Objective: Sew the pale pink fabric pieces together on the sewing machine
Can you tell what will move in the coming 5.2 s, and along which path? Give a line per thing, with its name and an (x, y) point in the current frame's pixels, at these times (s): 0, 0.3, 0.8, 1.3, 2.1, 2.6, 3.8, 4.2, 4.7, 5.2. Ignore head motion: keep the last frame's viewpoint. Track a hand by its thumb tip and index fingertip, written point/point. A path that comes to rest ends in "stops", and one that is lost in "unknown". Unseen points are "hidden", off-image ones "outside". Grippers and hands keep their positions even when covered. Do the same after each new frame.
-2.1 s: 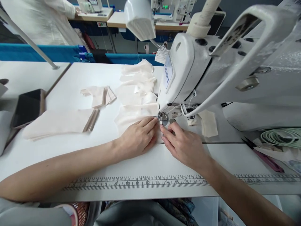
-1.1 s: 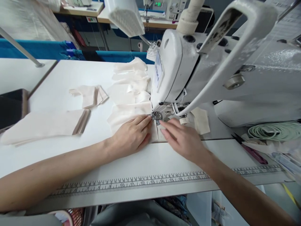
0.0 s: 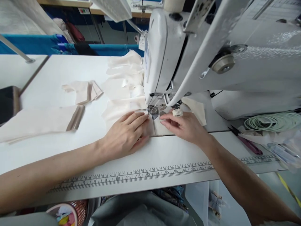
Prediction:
pale pink layered, stitched fabric panel: (125, 110) (128, 116) (128, 116) (131, 115) (134, 114) (134, 114) (131, 114) (131, 116) stops
left hand: (149, 135)/(151, 123) (148, 136)/(150, 135) stops
right hand: (163, 120)/(162, 120) (159, 134)/(156, 130) (159, 133)/(156, 132) (165, 139)/(160, 139) (162, 141)/(157, 137) (162, 141)/(158, 138) (163, 142)/(156, 139) (163, 141)/(158, 141) (164, 141)/(160, 142) (164, 140)/(158, 139)

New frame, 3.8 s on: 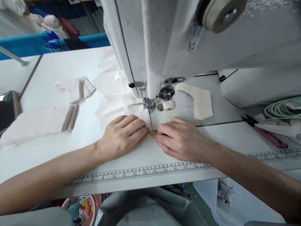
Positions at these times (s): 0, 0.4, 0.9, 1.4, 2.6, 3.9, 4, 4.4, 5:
pale pink layered, stitched fabric panel: (122, 110) (122, 112) (121, 113) (121, 113) (121, 115) (117, 115) (117, 115) (116, 113) (114, 109)
left hand: (145, 131)/(147, 130) (144, 132)/(148, 130) (144, 133)/(147, 132) (145, 132)/(147, 131) (145, 133)/(146, 132) (148, 143)/(147, 136) (147, 142)/(146, 136) (146, 142)/(145, 135) (144, 134)/(144, 128)
right hand: (160, 139)/(153, 135) (160, 138)/(155, 137) (161, 137)/(158, 138) (160, 137)/(154, 135) (161, 137)/(155, 134) (158, 137)/(150, 132) (157, 136)/(150, 132) (157, 136)/(148, 132) (155, 130)/(149, 126)

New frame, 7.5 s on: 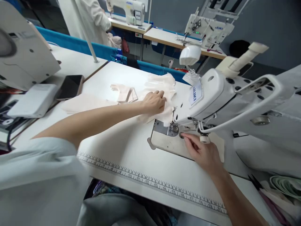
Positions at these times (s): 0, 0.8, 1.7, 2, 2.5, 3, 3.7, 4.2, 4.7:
small curved pale pink fabric piece: (122, 92) (121, 95) (123, 94) (141, 146) (161, 144) (161, 143) (163, 141) (161, 143) (164, 141)
left hand: (164, 104)/(165, 102) (121, 93)/(122, 95) (123, 92)/(122, 94) (147, 133)/(141, 133) (164, 140)/(165, 140) (160, 161)/(160, 157) (159, 165)/(162, 155) (153, 166)/(152, 158) (98, 118)/(100, 118)
right hand: (186, 139)/(182, 136) (185, 141)/(180, 137) (184, 142)/(178, 137) (184, 143)/(177, 139) (172, 154)/(167, 148) (169, 151)/(166, 141) (170, 145)/(169, 135) (170, 149)/(168, 139) (174, 150)/(169, 141)

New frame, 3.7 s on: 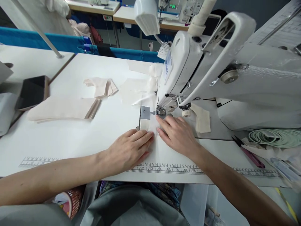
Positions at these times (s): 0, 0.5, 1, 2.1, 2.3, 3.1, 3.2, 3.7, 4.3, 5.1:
long pale pink fabric piece: (63, 109) (63, 109) (63, 109) (71, 112) (65, 118) (80, 154) (87, 149) (100, 162) (144, 134) (143, 135)
left hand: (151, 149)/(153, 140) (144, 152)/(143, 146) (72, 119)/(77, 119) (77, 110)/(77, 113) (75, 110)/(75, 114) (111, 145)/(112, 137) (113, 138)/(111, 130) (119, 146)/(118, 148) (157, 121)/(152, 126) (152, 118)/(150, 120)
right hand: (159, 129)/(156, 119) (159, 132)/(156, 123) (163, 132)/(157, 125) (163, 133)/(156, 126) (164, 133)/(155, 126) (163, 137)/(151, 132) (163, 137)/(150, 131) (155, 155)/(141, 151) (163, 147)/(153, 146) (160, 142)/(153, 143)

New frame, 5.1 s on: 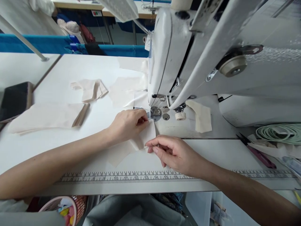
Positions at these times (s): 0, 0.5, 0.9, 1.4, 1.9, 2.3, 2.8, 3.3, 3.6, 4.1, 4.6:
long pale pink fabric piece: (132, 144) (131, 144) (131, 144) (131, 142) (131, 142) (131, 142) (127, 138) (125, 139) stops
left hand: (145, 121)/(144, 123) (147, 121)/(144, 123) (147, 121)/(143, 123) (147, 120)/(143, 122) (146, 120)/(144, 122) (147, 120)/(144, 123) (119, 134)/(121, 127) (108, 157)/(114, 153) (105, 152)/(111, 151) (105, 153)/(112, 152) (108, 153)/(112, 154)
right hand: (153, 149)/(146, 149) (153, 148)/(146, 151) (152, 148)/(145, 151) (159, 131)/(154, 127) (157, 131)/(154, 124) (154, 132)/(151, 123) (156, 132)/(151, 123) (159, 131)/(151, 124) stops

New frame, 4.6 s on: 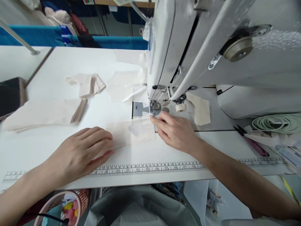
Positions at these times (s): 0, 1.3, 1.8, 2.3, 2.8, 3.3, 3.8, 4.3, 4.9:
long pale pink fabric piece: (125, 134) (121, 140) stops
sheer cream-pink curved fabric piece: (201, 109) (206, 108) (207, 111) (212, 111) (255, 150) (142, 190) (139, 136) (143, 131) (144, 132)
left hand: (109, 148)/(113, 148) (197, 126)/(201, 123) (203, 115)/(203, 113) (208, 114)/(205, 113) (222, 134)/(234, 130) (160, 168)/(144, 160) (145, 114)/(142, 117) (143, 113)/(143, 115) (144, 113)/(142, 114)
right hand: (159, 125)/(150, 117) (213, 115)/(209, 120) (216, 116)/(213, 120) (236, 101)/(228, 100) outside/(295, 154) (168, 210)/(153, 203) (152, 146)/(145, 147) (154, 138)/(149, 142) (156, 138)/(153, 144)

